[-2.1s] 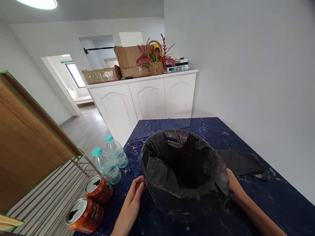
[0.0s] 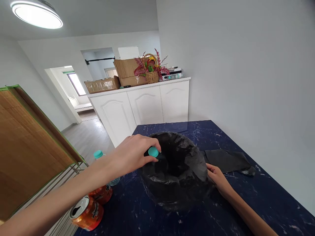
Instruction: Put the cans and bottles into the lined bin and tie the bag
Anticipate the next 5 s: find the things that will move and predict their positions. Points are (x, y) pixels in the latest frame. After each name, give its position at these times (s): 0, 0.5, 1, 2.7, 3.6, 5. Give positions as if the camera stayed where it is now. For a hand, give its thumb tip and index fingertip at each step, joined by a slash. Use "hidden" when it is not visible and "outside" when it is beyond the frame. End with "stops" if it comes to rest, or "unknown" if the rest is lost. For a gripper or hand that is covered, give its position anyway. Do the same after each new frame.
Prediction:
clear plastic bottle with teal cap: (157, 159) (151, 173) (151, 173) (151, 173) (151, 173) hidden
clear plastic bottle with teal cap: (107, 168) (107, 168) (98, 137) (166, 168) stops
orange soda can: (102, 193) (102, 193) (102, 193) (144, 145) (156, 155) (156, 155)
orange soda can: (87, 213) (87, 213) (87, 213) (87, 213) (98, 203) (169, 145)
left hand: (157, 159)/(158, 154) (111, 150)/(104, 135) (86, 139)/(83, 130) (142, 157)/(138, 132) (100, 199)/(99, 187) unknown

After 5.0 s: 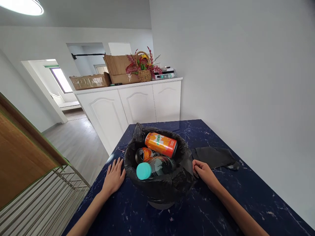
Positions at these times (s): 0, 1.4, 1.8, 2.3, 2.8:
clear plastic bottle with teal cap: (157, 167) (157, 167) (153, 169) (155, 161) (154, 146)
orange soda can: (161, 144) (161, 144) (159, 145) (158, 129) (151, 125)
black trash bag: (159, 167) (158, 173) (157, 159) (151, 133) (149, 124)
right hand: (193, 168)/(193, 171) (191, 148)/(190, 140) (191, 122)/(193, 112) (187, 75)/(197, 66) (176, 81)/(183, 80)

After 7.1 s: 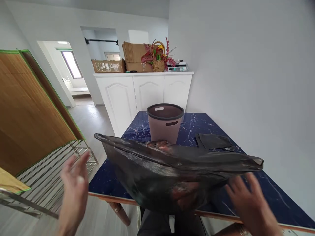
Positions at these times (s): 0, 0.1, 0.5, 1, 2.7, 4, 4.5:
black trash bag: (170, 174) (169, 170) (166, 171) (163, 169) (161, 169) (163, 178) (163, 180)
left hand: (91, 168)/(82, 154) (107, 175)/(113, 154) (133, 137)/(139, 137) (114, 128)/(119, 130) (135, 146)/(139, 150) (149, 162)/(150, 154) (158, 168)/(160, 152)

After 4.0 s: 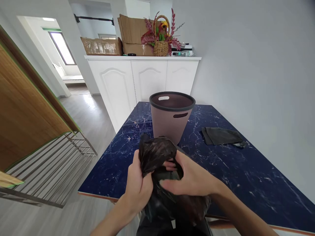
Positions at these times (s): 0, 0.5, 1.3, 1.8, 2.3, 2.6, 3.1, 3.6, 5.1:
black trash bag: (172, 187) (170, 188) (172, 188) (169, 188) (164, 178) (164, 179) (161, 184) (270, 176) (263, 171)
left hand: (153, 164)/(154, 155) (163, 171)/(167, 152) (157, 160)/(150, 158) (168, 156)/(171, 164) (142, 145)/(143, 144) (144, 148)/(144, 145) (126, 151)/(130, 146) (142, 155)/(142, 152) (138, 156)/(139, 158)
right hand: (158, 187)/(152, 161) (163, 145)/(153, 153) (173, 170)/(166, 162) (175, 164)/(168, 168) (199, 199)/(194, 212) (185, 190)/(181, 182) (172, 172)/(174, 179) (310, 174)/(290, 166) (197, 147)/(203, 141)

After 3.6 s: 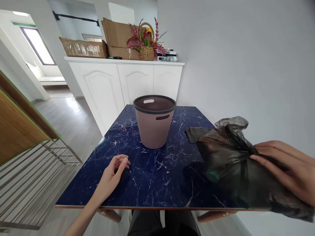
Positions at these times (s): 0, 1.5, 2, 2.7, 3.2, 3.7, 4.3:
black trash bag: (241, 169) (236, 163) stops
black trash bag: (198, 134) (201, 132) (194, 134) (181, 170) (174, 175) (165, 156) (144, 165)
left hand: (127, 160)/(128, 158) (123, 161)/(125, 164) (124, 157)/(124, 161) (161, 159)/(162, 161) (119, 162)/(120, 163) (161, 164)/(154, 180) (106, 145)/(108, 171)
right hand: (260, 164)/(250, 159) (182, 148)/(188, 142) (182, 166)/(181, 152) (193, 164)/(191, 152) (200, 159)/(188, 157) (185, 154)/(166, 149) (189, 174)/(189, 177)

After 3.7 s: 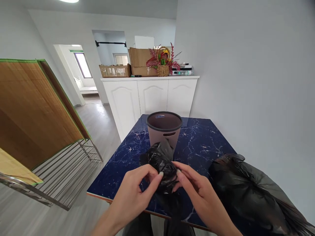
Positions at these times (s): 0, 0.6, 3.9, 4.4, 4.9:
black trash bag: (162, 170) (151, 174) (178, 109) (171, 124) (164, 124)
left hand: (161, 175)/(156, 186) (128, 158)/(127, 174) (156, 119)/(153, 120) (144, 111)/(150, 102) (149, 114)/(150, 113)
right hand: (178, 171)/(168, 163) (182, 187)/(184, 189) unknown

